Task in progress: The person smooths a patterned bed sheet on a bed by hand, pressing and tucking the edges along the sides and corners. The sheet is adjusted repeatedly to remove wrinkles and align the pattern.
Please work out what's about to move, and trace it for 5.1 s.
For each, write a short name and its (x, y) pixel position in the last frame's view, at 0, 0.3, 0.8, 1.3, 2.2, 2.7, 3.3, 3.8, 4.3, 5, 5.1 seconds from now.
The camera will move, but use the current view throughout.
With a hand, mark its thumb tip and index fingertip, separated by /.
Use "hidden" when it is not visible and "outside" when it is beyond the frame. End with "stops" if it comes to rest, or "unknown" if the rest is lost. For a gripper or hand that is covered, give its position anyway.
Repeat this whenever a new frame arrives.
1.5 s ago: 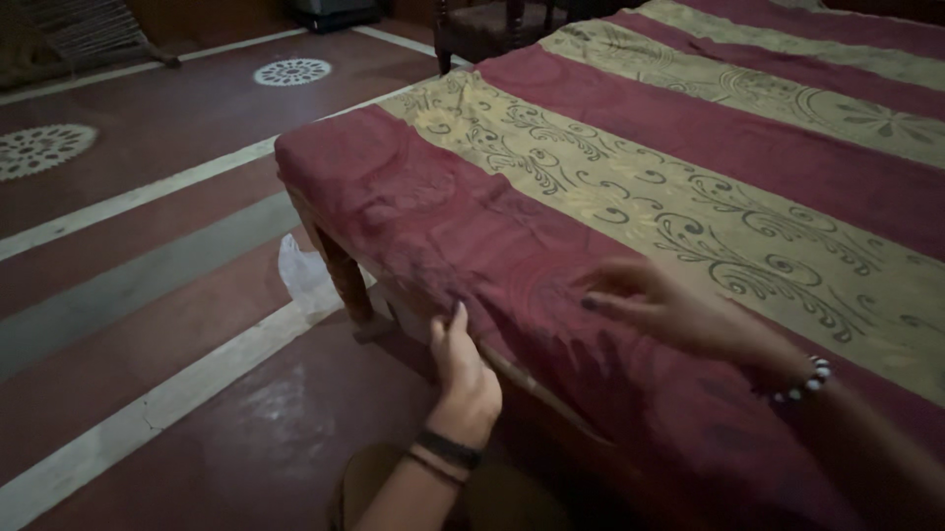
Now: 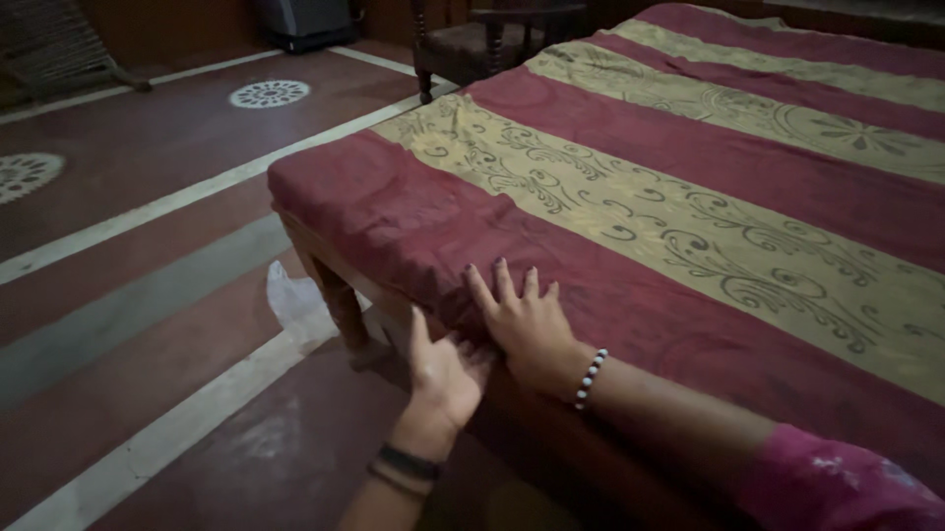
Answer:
maroon and beige striped bed sheet: (679, 207) (672, 202) (649, 194) (601, 162) (571, 163) (552, 162) (564, 177) (595, 177) (631, 192) (700, 223) (702, 229)
left hand: (415, 310)/(471, 319) (398, 270)/(420, 277) (421, 249)/(431, 268) (343, 201)/(286, 187) (292, 164)/(282, 205) (266, 167)/(270, 181) (274, 171)/(272, 192) (337, 221)/(321, 223) (335, 224)/(310, 224) (471, 298)/(415, 275) (485, 300)/(413, 265)
right hand: (515, 346)/(474, 265) (513, 348)/(474, 263) (480, 337)/(471, 262) (441, 307)/(426, 231) (407, 268)/(379, 225) (346, 261)/(330, 220) (314, 236)/(299, 212) (377, 268)/(359, 267) (456, 317)/(438, 258) (524, 390)/(527, 307) (548, 397)/(563, 316)

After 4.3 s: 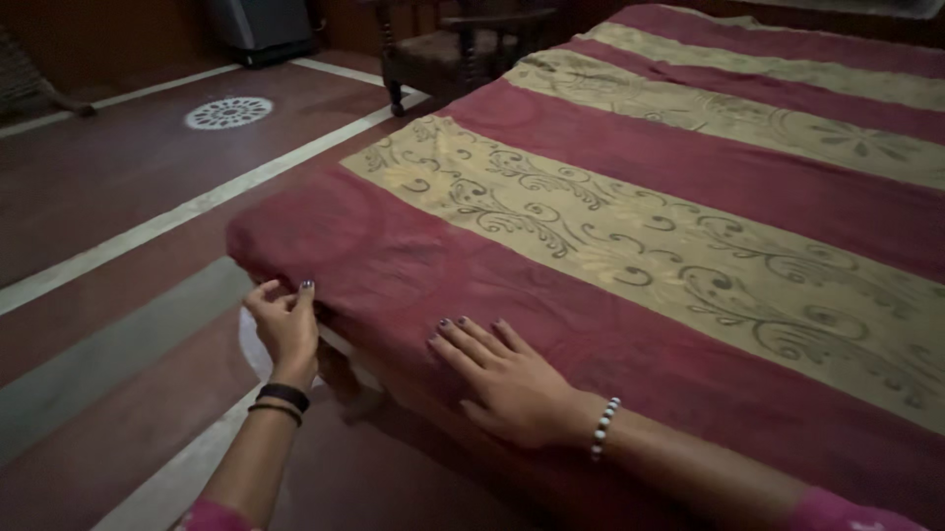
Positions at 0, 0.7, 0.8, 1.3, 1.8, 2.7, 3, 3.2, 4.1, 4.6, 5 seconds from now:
maroon and beige striped bed sheet: (657, 236) (756, 283) (762, 293) (737, 292) (788, 325) (776, 317) (773, 312) (750, 311) (795, 371) (834, 392) (912, 425)
left hand: (309, 288)/(280, 289) (484, 383)/(413, 354) (501, 383)/(411, 349) (498, 382)/(420, 334) (569, 494)/(603, 410) (533, 453)/(590, 375) (624, 483)/(673, 433) (618, 452)/(668, 427) outside/(736, 447) outside/(739, 456) outside/(753, 466)
right hand: (468, 407)/(440, 336) (563, 502)/(557, 396) (594, 510)/(601, 405) (606, 474)/(605, 415) (614, 495)/(608, 417) (617, 501)/(620, 434) outside/(731, 460) outside/(717, 456) outside/(785, 504) outside/(779, 510) outside/(792, 530)

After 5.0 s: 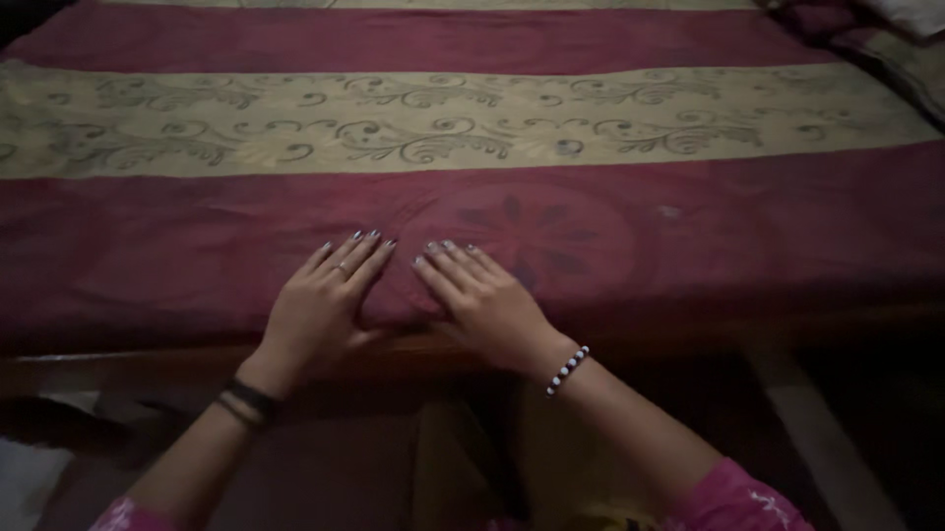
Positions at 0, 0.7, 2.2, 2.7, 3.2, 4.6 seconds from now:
maroon and beige striped bed sheet: (450, 155) (523, 127) (605, 133) (616, 127) (637, 134) (657, 152)
left hand: (399, 329)/(390, 239) (563, 302)/(566, 239) (725, 291)/(722, 229) (812, 278)/(816, 229) (819, 295)/(825, 255) (825, 279)/(862, 236)
right hand: (438, 323)/(422, 264) (618, 305)/(612, 248) (733, 297)/(741, 240) (876, 289)/(870, 230) (875, 299)/(876, 248) outside

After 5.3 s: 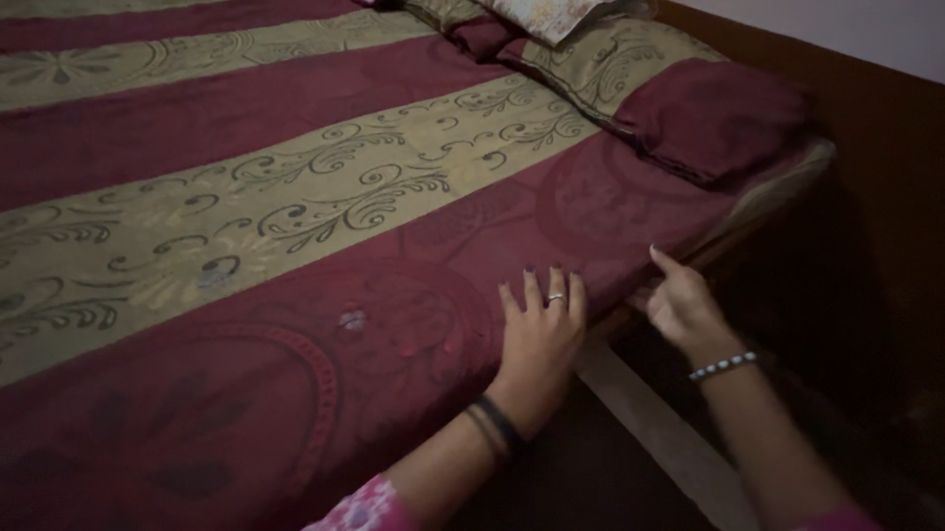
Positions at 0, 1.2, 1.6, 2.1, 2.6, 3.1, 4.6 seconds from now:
maroon and beige striped bed sheet: (310, 221) (280, 203) (214, 242) (178, 310) (91, 395) (80, 405) outside
left hand: (567, 330)/(572, 272) (476, 325)/(460, 261) (370, 427)/(349, 334) (140, 496)/(97, 409) outside outside outside
right hand: (654, 250)/(638, 254) (499, 267)/(512, 220) (408, 342)/(408, 277) (200, 483)/(209, 376) outside outside outside

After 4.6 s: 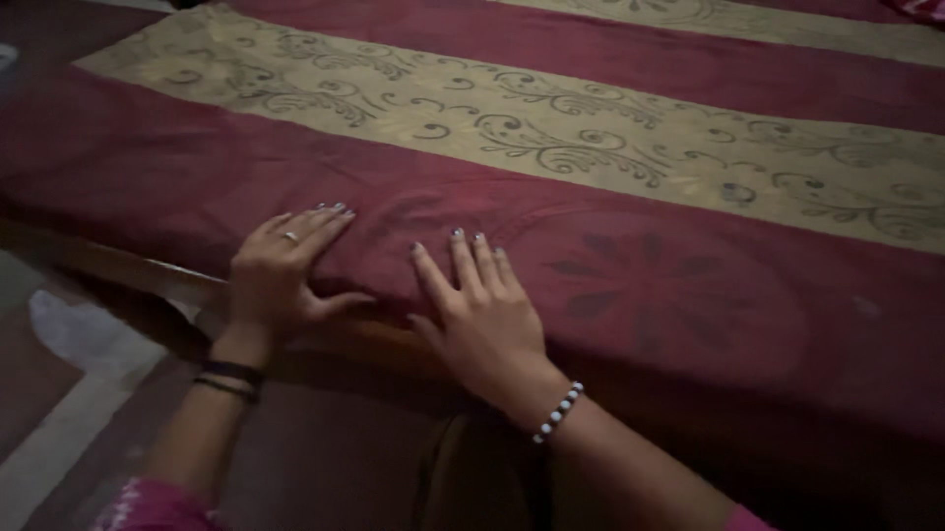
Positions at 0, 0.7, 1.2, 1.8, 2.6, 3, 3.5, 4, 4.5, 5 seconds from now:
maroon and beige striped bed sheet: (524, 162) (454, 144) (451, 116) (392, 64) (248, 62) (236, 72) (270, 71) (235, 65) (209, 56) (178, 46)
left hand: (373, 293)/(345, 213) (277, 235)/(252, 191) (263, 225)/(245, 184) (177, 207)/(82, 177) (48, 179)/outside (34, 170)/outside (7, 142)/outside outside outside outside
right hand: (415, 319)/(420, 244) (291, 287)/(282, 214) (287, 289)/(279, 213) (259, 286)/(224, 189) (74, 224)/(40, 143) (65, 219)/(25, 142) outside (7, 180)/outside outside outside

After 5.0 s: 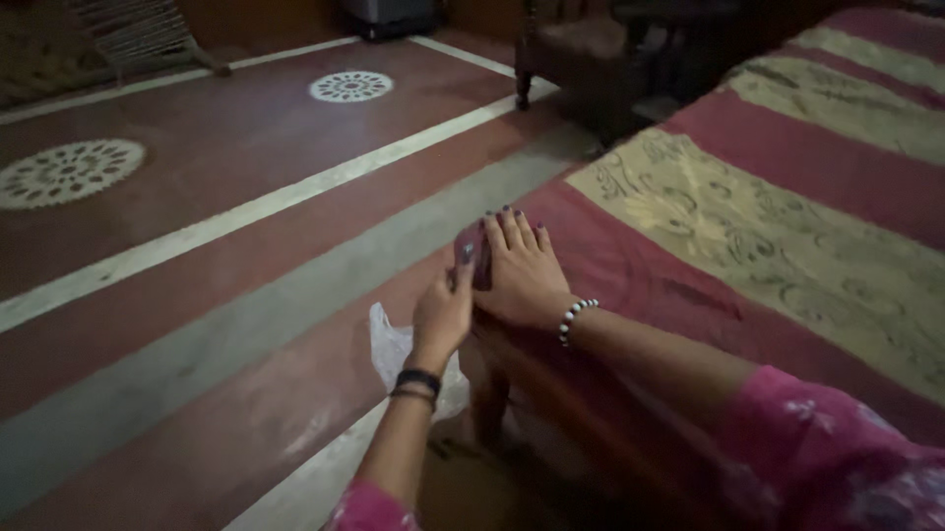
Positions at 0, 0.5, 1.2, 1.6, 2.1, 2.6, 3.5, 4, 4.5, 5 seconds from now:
maroon and beige striped bed sheet: (760, 236) (683, 207) (658, 226) (667, 224) (679, 211) (681, 204) (689, 197) (676, 199) (672, 198) (690, 194)
left hand: (469, 257)/(458, 276) (447, 261)/(444, 270) (470, 295)/(475, 305) (441, 237)/(489, 232) (456, 237)/(458, 249) (479, 216)/(475, 240) (533, 192)/(517, 213) (535, 191)/(516, 217) (528, 200)/(513, 226) (516, 199)/(505, 220)
right hand: (466, 286)/(494, 211) (490, 195)/(484, 182) (450, 231)/(469, 234) (457, 217)/(471, 225) (485, 200)/(499, 218) (478, 212)/(497, 224) (539, 191)/(547, 200) (530, 190)/(536, 195) (511, 203)/(526, 215) (520, 191)/(530, 198)

